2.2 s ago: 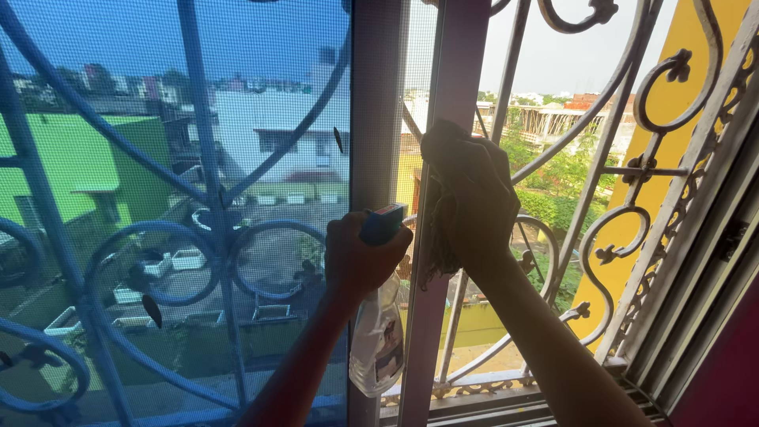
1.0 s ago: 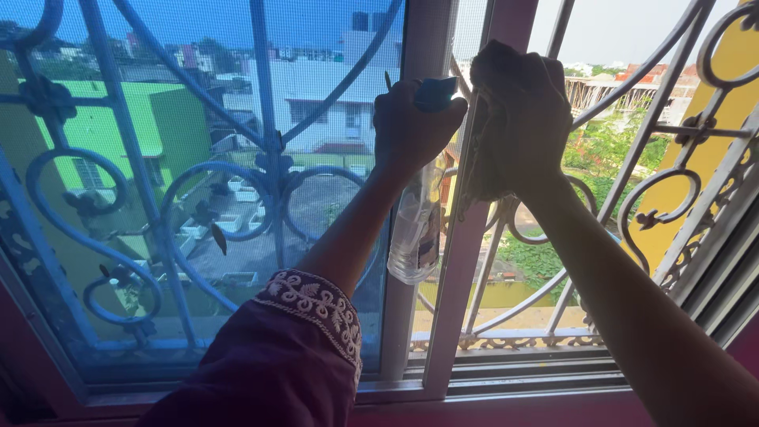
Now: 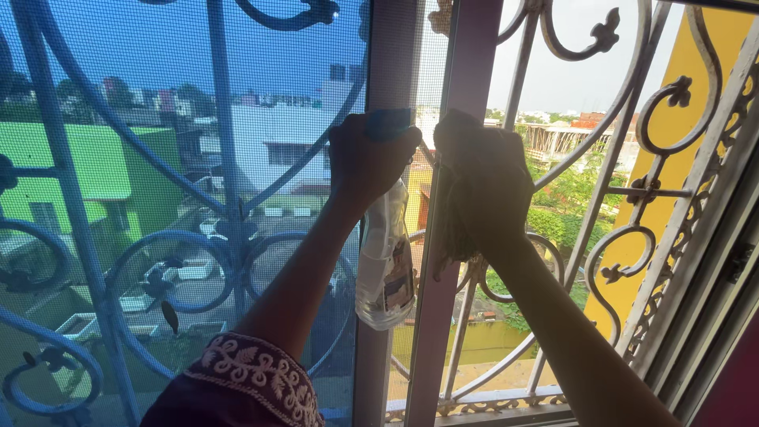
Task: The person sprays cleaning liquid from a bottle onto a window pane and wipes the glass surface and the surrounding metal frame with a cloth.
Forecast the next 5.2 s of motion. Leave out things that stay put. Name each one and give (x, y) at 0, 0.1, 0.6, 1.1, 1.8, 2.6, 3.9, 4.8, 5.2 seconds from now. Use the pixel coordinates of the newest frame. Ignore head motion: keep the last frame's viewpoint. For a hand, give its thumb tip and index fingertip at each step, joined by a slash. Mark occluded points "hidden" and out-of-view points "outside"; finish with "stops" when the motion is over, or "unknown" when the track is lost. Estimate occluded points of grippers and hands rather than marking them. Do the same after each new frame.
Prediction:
clear spray bottle with blue nozzle: (384, 237) (385, 237) (386, 241) (382, 254) (379, 234) (384, 211) (397, 287) (539, 311) (570, 334)
frayed grey cleaning cloth: (452, 192) (453, 168) (466, 78) (453, 178) (460, 125) (454, 180) (477, 167) (706, 192) (755, 196)
sliding mesh window screen: (225, 219) (225, 219) (225, 219) (225, 219) (225, 219) (225, 219) (238, 212) (439, 215) (473, 219)
left hand: (411, 129)/(402, 141) (412, 129)/(406, 139) (414, 129)/(410, 135) (409, 153)/(398, 166) (399, 125)/(394, 144) (433, 100)/(413, 105) (436, 184)/(430, 184) (564, 230)/(544, 233) (594, 253)/(567, 250)
right hand: (454, 151)/(455, 135) (456, 119)/(458, 109) (468, 16)/(467, 12) (453, 134)/(450, 123) (465, 70)/(463, 61) (453, 135)/(451, 101) (471, 139)/(472, 118) (721, 177)/(719, 132) outside

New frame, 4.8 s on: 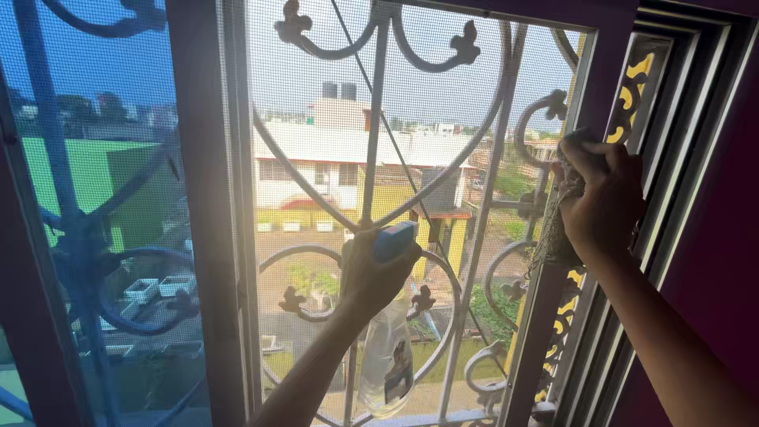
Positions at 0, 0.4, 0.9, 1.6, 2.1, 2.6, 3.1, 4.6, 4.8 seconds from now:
clear spray bottle with blue nozzle: (388, 334) (421, 359) (437, 361) (511, 401) outside outside outside outside outside
frayed grey cleaning cloth: (562, 208) (615, 212) (628, 234) (614, 315) (598, 356) (605, 355) (617, 395) outside outside
sliding mesh window screen: (326, 231) (370, 236) (396, 230) (381, 228) stops
left hand: (415, 248)/(404, 250) (448, 271)/(432, 268) (472, 272)/(449, 265) (528, 323)/(516, 322) outside/(519, 422) outside/(496, 421) outside outside outside
right hand: (576, 192)/(566, 147) (627, 192)/(620, 155) (642, 212)/(627, 176) (616, 305)/(608, 263) (598, 352)/(587, 308) (607, 342)/(598, 304) (612, 381)/(597, 343) outside outside

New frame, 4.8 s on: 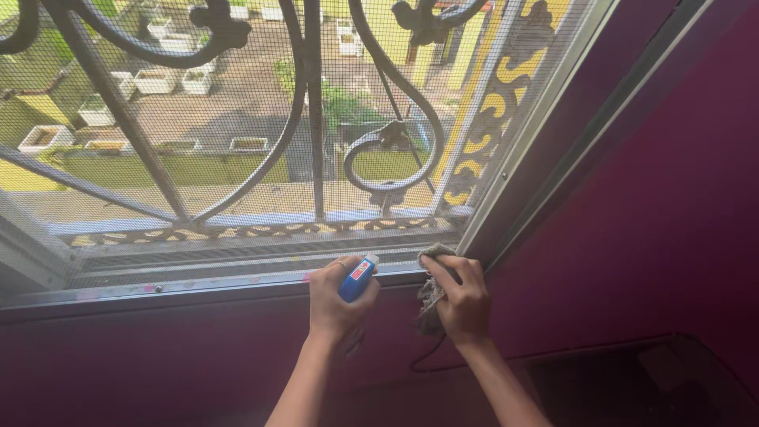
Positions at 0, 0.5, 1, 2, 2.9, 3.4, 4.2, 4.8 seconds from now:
clear spray bottle with blue nozzle: (355, 299) (356, 298) (352, 301) (342, 304) (403, 261) (443, 86) outside outside
frayed grey cleaning cloth: (432, 287) (434, 267) (427, 294) (430, 301) (487, 209) outside hidden hidden
left hand: (372, 278)/(371, 267) (374, 279)/(372, 268) (372, 289)/(369, 275) (362, 290)/(359, 276) (428, 239)/(404, 208) outside unknown
right hand: (446, 282)/(423, 254) (442, 260)/(431, 237) (442, 296)/(421, 266) (446, 292)/(430, 267) (500, 214)/(482, 171) outside unknown

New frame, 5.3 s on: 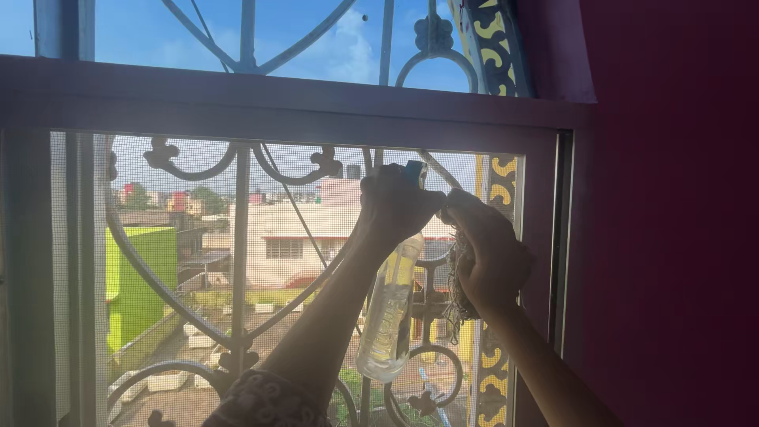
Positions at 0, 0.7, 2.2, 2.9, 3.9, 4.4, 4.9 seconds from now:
clear spray bottle with blue nozzle: (391, 285) (310, 302) (331, 299) (327, 308) (361, 314) (374, 310) (372, 316)
frayed grey cleaning cloth: (459, 261) (449, 233) (495, 268) (533, 201) (505, 247) (484, 244) (473, 240)
left hand: (437, 196)/(415, 176) (346, 199)/(347, 204) (345, 202)/(338, 211) (343, 204)/(345, 201) (397, 218)/(394, 223) (399, 216)/(398, 206) (395, 222)/(392, 222)
right hand: (464, 224)/(454, 206) (472, 189)/(466, 167) (508, 248)/(484, 207) (541, 174)/(528, 144) (499, 216)/(495, 188) (493, 235)/(485, 202) (478, 209)/(467, 196)

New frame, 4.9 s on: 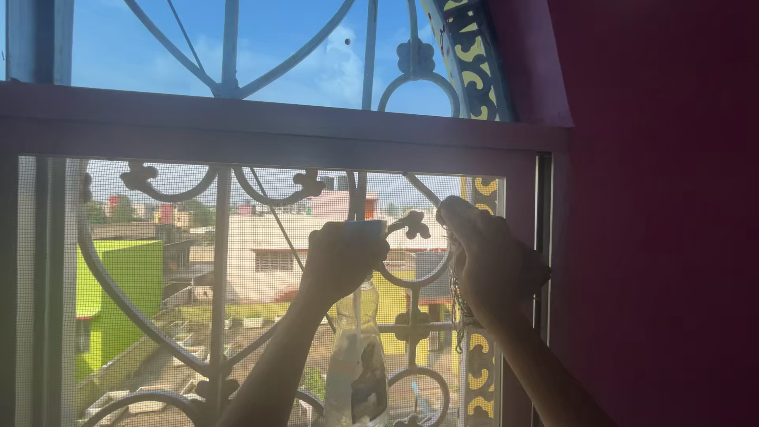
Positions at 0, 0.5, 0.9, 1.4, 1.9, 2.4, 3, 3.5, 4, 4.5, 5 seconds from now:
clear spray bottle with blue nozzle: (357, 342) (360, 340) (355, 343) (323, 337) (274, 330) (280, 326) (283, 331) (285, 333) (281, 332) (250, 366) (166, 353)
frayed grey cleaning cloth: (459, 263) (457, 269) (458, 279) (455, 276) (416, 268) (336, 253) (415, 248) (423, 256) (371, 271) (371, 267) (335, 271)
left hand: (381, 244)/(379, 243) (387, 241)/(378, 246) (408, 250)/(394, 239) (372, 248)/(358, 237) (296, 228)/(300, 222) (296, 225)/(295, 227) (297, 224)/(295, 232) (298, 228)/(293, 232) (295, 221)/(293, 225) (289, 252)/(269, 260) (192, 233)/(189, 237)
right hand: (464, 232)/(452, 218) (456, 247)/(443, 225) (465, 254)/(445, 230) (460, 262)/(447, 234) (429, 221)/(423, 200) (313, 213)/(314, 210) (423, 216)/(400, 187) (436, 218)/(433, 189) (373, 221)/(362, 199) (370, 238)/(364, 212) (349, 226)/(347, 200)

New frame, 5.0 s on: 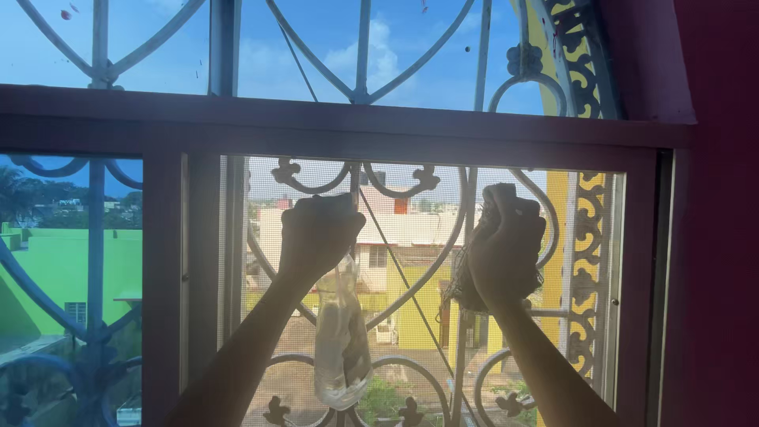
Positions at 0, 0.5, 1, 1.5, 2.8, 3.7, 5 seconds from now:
clear spray bottle with blue nozzle: (340, 314) (277, 332) (281, 329) (280, 323) (345, 316) (349, 313) (320, 335)
frayed grey cleaning cloth: (478, 251) (348, 249) (439, 249) (455, 256) (497, 255) (476, 234) (459, 281)
left hand: (355, 217)/(350, 221) (303, 234)/(305, 230) (301, 234)/(305, 225) (298, 237)/(305, 223) (362, 223)/(364, 219) (360, 229)/(359, 219) (370, 258)/(359, 240)
right hand: (490, 212)/(491, 190) (353, 225)/(344, 201) (444, 211)/(426, 194) (469, 225)/(470, 194) (508, 221)/(493, 195) (478, 191)/(469, 172) (465, 261)/(453, 229)

